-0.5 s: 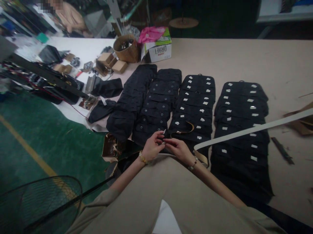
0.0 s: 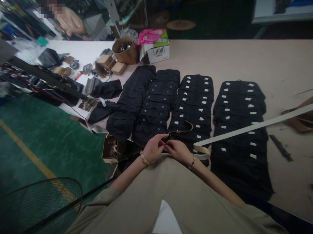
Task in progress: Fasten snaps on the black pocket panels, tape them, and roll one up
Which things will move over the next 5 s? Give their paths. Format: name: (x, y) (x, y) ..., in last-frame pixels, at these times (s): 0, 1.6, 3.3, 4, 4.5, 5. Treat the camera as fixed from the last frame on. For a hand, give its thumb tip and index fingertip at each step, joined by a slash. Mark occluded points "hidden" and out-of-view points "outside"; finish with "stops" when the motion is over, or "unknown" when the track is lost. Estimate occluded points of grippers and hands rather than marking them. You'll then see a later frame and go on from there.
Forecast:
long white tape strip with tan backing: (235, 133) (220, 130) (232, 130) (231, 125) (226, 123) (223, 125)
left hand: (163, 146)/(168, 136) (142, 127)/(140, 127) (169, 141)/(166, 131) (160, 122)/(155, 118) (150, 119)/(149, 118) (144, 119)/(142, 118)
right hand: (166, 145)/(166, 148) (171, 137)/(172, 140) (168, 137)/(172, 143) (178, 131)/(177, 136) (177, 130)/(177, 135) (174, 130)/(174, 136)

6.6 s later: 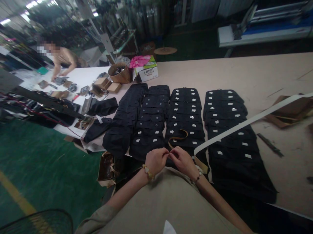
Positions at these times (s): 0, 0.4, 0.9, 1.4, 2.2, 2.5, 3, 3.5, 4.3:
long white tape strip with tan backing: (232, 130) (234, 130) (230, 132) (229, 129) (218, 125) (212, 126) (210, 125) (223, 122) (233, 124)
left hand: (167, 154)/(169, 154) (168, 150)/(168, 145) (167, 151)/(171, 143) (167, 152)/(174, 144) (157, 125)/(155, 120) unknown
right hand: (170, 154)/(170, 156) (170, 147)/(174, 152) (169, 148)/(167, 149) (170, 151)/(169, 155) (174, 141)/(174, 145) (174, 139)/(174, 143) (169, 137)/(171, 143) (168, 137)/(169, 140) (174, 135)/(176, 143)

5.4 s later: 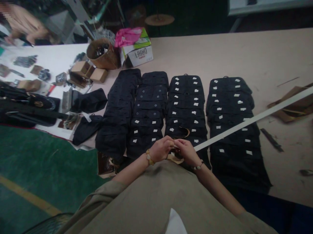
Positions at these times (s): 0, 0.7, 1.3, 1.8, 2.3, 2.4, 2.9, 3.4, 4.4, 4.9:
long white tape strip with tan backing: (232, 130) (222, 124) (217, 128) (220, 126) (239, 131) (241, 135) (249, 144) (244, 142) (222, 115) (218, 115)
left hand: (170, 145)/(172, 146) (149, 111)/(148, 111) (139, 112)/(136, 111) (160, 116)/(153, 108) (168, 123)/(167, 118) (173, 139)/(175, 135) (173, 159)/(173, 158) (174, 156)/(170, 144) (157, 105)/(153, 100) (155, 104)/(153, 99)
right hand: (174, 140)/(173, 144) (177, 134)/(175, 138) (174, 134)/(174, 138) (173, 137)/(173, 139) (175, 146)/(176, 143) (175, 147)/(177, 149) (174, 160)/(174, 163) (171, 151)/(179, 156) (171, 128)/(171, 134) (170, 129)/(170, 135)

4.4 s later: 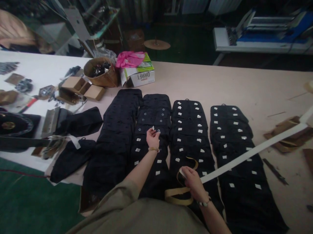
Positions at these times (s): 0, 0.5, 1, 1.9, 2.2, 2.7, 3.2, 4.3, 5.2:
long white tape strip with tan backing: (240, 159) (234, 158) (229, 165) (242, 163) (245, 163) (254, 163) (261, 176) (243, 157) (238, 158)
left hand: (161, 134)/(157, 128) (157, 130)/(155, 125) (138, 129)/(137, 128) (148, 132)/(143, 125) (164, 152)/(166, 148) (173, 180)/(175, 179) (174, 178)/(174, 173) (163, 126)/(160, 125) (160, 120)/(159, 118)
right hand: (181, 167)/(180, 172) (181, 167)/(179, 173) (177, 171)/(176, 174) (177, 176)/(175, 173) (175, 176)/(180, 186) (176, 180)/(174, 182) (178, 177)/(178, 184) (188, 171)/(185, 176) (183, 170)/(181, 177)

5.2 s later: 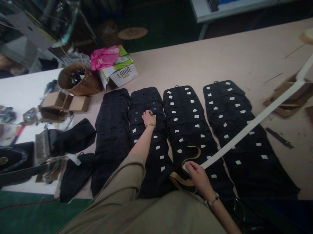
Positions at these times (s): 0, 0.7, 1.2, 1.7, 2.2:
long white tape strip with tan backing: (240, 136) (232, 141) (268, 136) (276, 133) (301, 155)
left hand: (154, 116)/(152, 113) (137, 119)/(134, 118) (161, 134)/(160, 120) (208, 190)/(205, 177) outside/(243, 224)
right hand: (185, 163)/(185, 169) (182, 163)/(181, 169) (186, 172)/(182, 170) (211, 168)/(213, 162) (218, 176)/(222, 182)

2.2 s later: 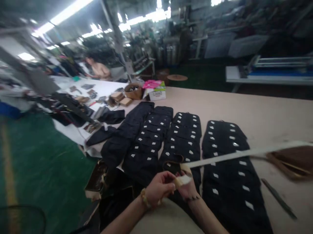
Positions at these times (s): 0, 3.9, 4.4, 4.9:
long white tape strip with tan backing: (227, 156) hidden (200, 137) (204, 136)
left hand: (177, 187)/(175, 181) (157, 149)/(158, 148) (161, 118)/(162, 121) (169, 114)/(169, 114)

